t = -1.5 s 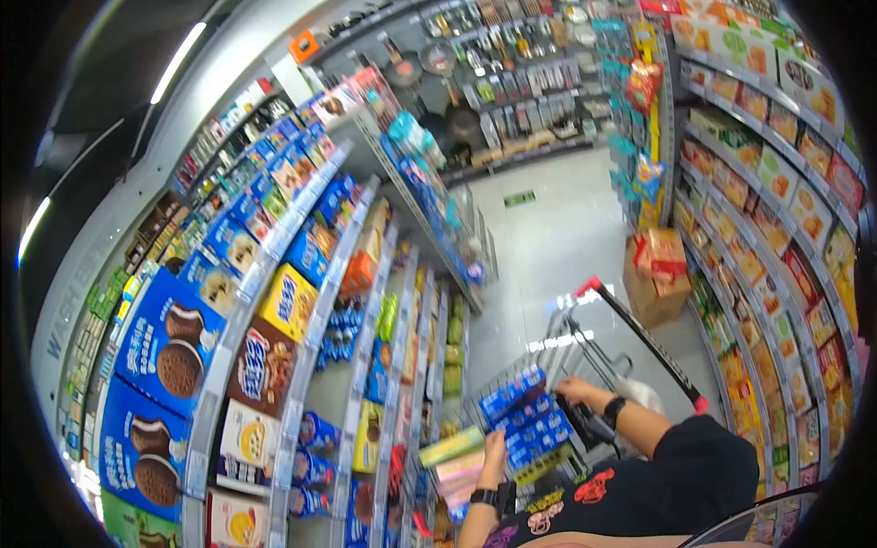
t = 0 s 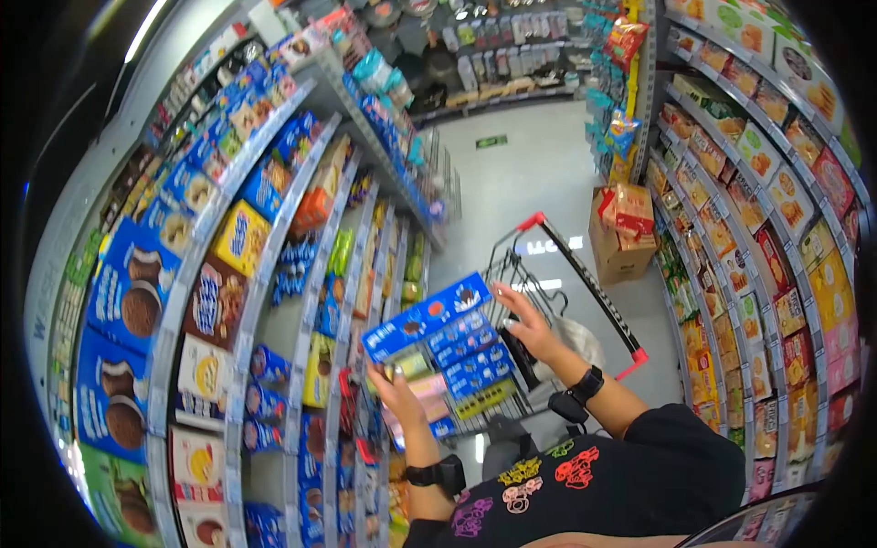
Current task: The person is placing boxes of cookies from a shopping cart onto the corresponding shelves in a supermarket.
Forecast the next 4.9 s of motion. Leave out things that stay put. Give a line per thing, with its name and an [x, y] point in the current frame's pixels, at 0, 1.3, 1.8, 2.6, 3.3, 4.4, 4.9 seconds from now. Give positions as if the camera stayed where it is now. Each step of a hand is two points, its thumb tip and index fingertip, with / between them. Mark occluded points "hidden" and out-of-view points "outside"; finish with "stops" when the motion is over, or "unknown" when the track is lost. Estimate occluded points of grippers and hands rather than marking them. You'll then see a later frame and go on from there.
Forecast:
blue and brown chocolate Oreo box: [426, 316] outside outside outside outside outside outside
left hand: [397, 369]/[371, 352] outside outside unknown
right hand: [506, 326]/[501, 284] outside outside outside outside outside outside

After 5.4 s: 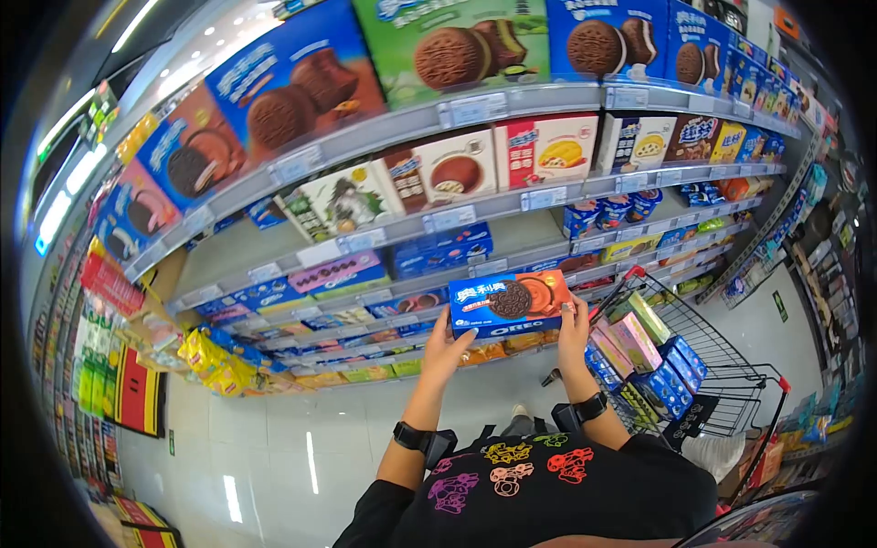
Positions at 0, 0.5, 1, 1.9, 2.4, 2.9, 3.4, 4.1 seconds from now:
blue and brown chocolate Oreo box: [510, 303] [501, 253] [463, 244] [439, 252] [436, 257] [428, 262] [436, 250] [436, 250]
left hand: [472, 332]/[447, 303] [481, 281]/[443, 250] [442, 265]/[407, 237] [405, 257]/[387, 255] [410, 267]/[390, 264] [395, 272]/[386, 269] [440, 304]/[427, 311] [610, 388]/[610, 389]
right hand: [566, 306]/[566, 296] [555, 260]/[556, 248] [509, 236]/[517, 222] [478, 235]/[481, 222] [471, 236]/[474, 223] [462, 238]/[471, 237] [468, 259]/[490, 236] [641, 397]/[642, 399]

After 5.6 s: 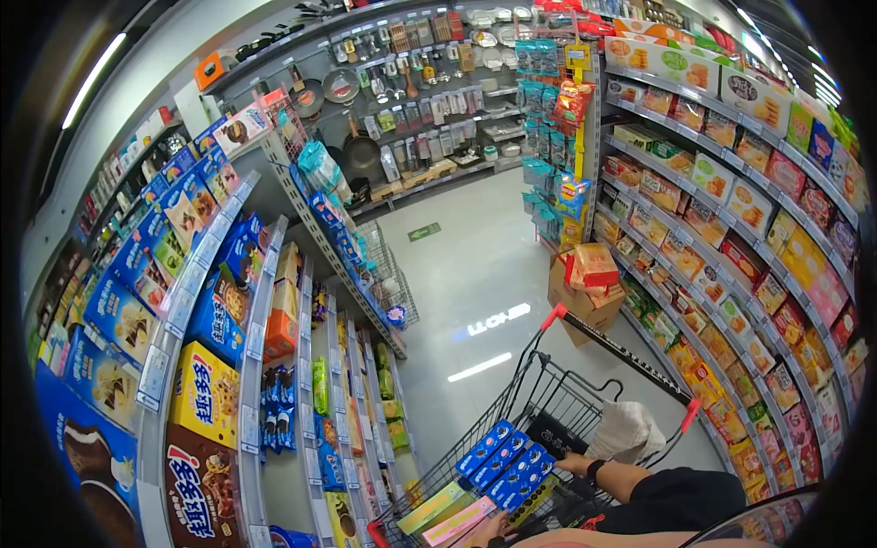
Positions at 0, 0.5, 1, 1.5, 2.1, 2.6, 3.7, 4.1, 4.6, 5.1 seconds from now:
blue original Oreo box: [522, 478] [522, 473] [529, 494] outside hidden hidden hidden hidden hidden hidden
left hand: [508, 508]/[511, 514] [520, 495]/[509, 497] [521, 512]/[513, 514] outside unknown
right hand: [553, 466]/[567, 458] [541, 456]/[543, 454] [529, 478]/[523, 469] outside unknown

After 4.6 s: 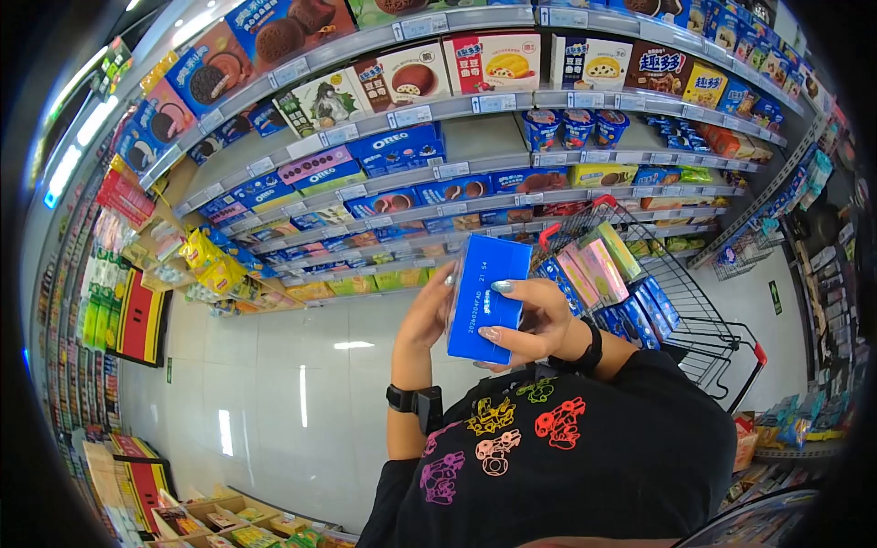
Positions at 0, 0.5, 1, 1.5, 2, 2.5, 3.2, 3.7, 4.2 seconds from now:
blue original Oreo box: [488, 299] [429, 318] [339, 325] [267, 223] [256, 173] [249, 149] [254, 144] stops
left hand: [447, 285]/[456, 265] [400, 313]/[418, 299] [332, 333]/[356, 321] [226, 263]/[238, 248] [239, 204]/[221, 191] [230, 174]/[223, 160] [230, 162]/[227, 149] [234, 165]/[227, 151] [251, 173]/[239, 159]
right hand: [475, 345]/[486, 334] [417, 380]/[409, 360] [333, 367]/[306, 350] [290, 233]/[290, 190] [282, 182]/[293, 147] [264, 156]/[273, 131] [271, 146]/[281, 129] [271, 146]/[279, 132] [290, 171]/[277, 157]

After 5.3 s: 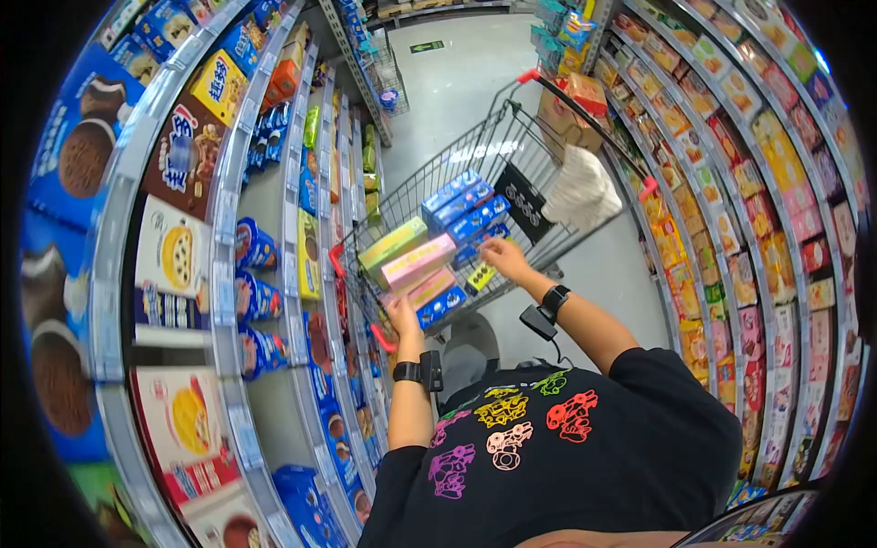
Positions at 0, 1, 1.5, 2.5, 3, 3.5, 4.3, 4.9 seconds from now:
pink Oreo box: [418, 262] [409, 264] [382, 227] outside outside outside outside outside
left hand: [400, 294]/[396, 295] [373, 290]/[384, 292] [385, 275]/[339, 272] outside outside outside outside/[587, 547] outside/[585, 543]
right hand: [482, 252]/[479, 249] [431, 244]/[438, 243] [425, 203]/[414, 194] [630, 546]/outside outside outside outside outside

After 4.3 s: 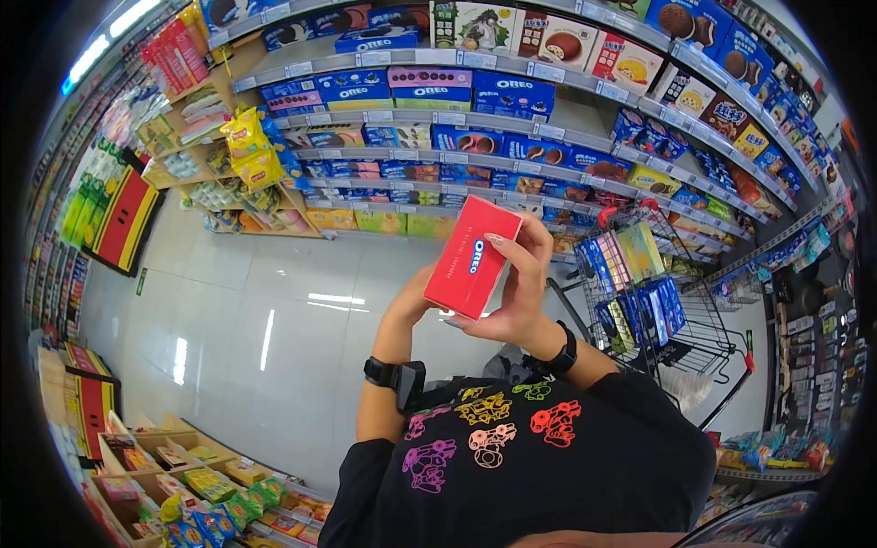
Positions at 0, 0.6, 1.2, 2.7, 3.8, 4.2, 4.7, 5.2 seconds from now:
pink Oreo box: [473, 258] [496, 243] [598, 165] [597, 116] [594, 115] [591, 117] [586, 119] [598, 114]
left hand: [455, 273]/[462, 253] [487, 256]/[491, 244] [538, 184]/[543, 196] [576, 124]/[553, 112] [577, 121]/[557, 107] [579, 125]/[557, 107] [576, 129]/[552, 114] [592, 133]/[577, 104]
right hand: [447, 311]/[495, 237] [481, 293]/[517, 223] [615, 188]/[633, 144] [624, 128]/[609, 132] [625, 123]/[607, 133] [620, 123]/[602, 139] [611, 125]/[607, 137] [607, 133]/[603, 138]

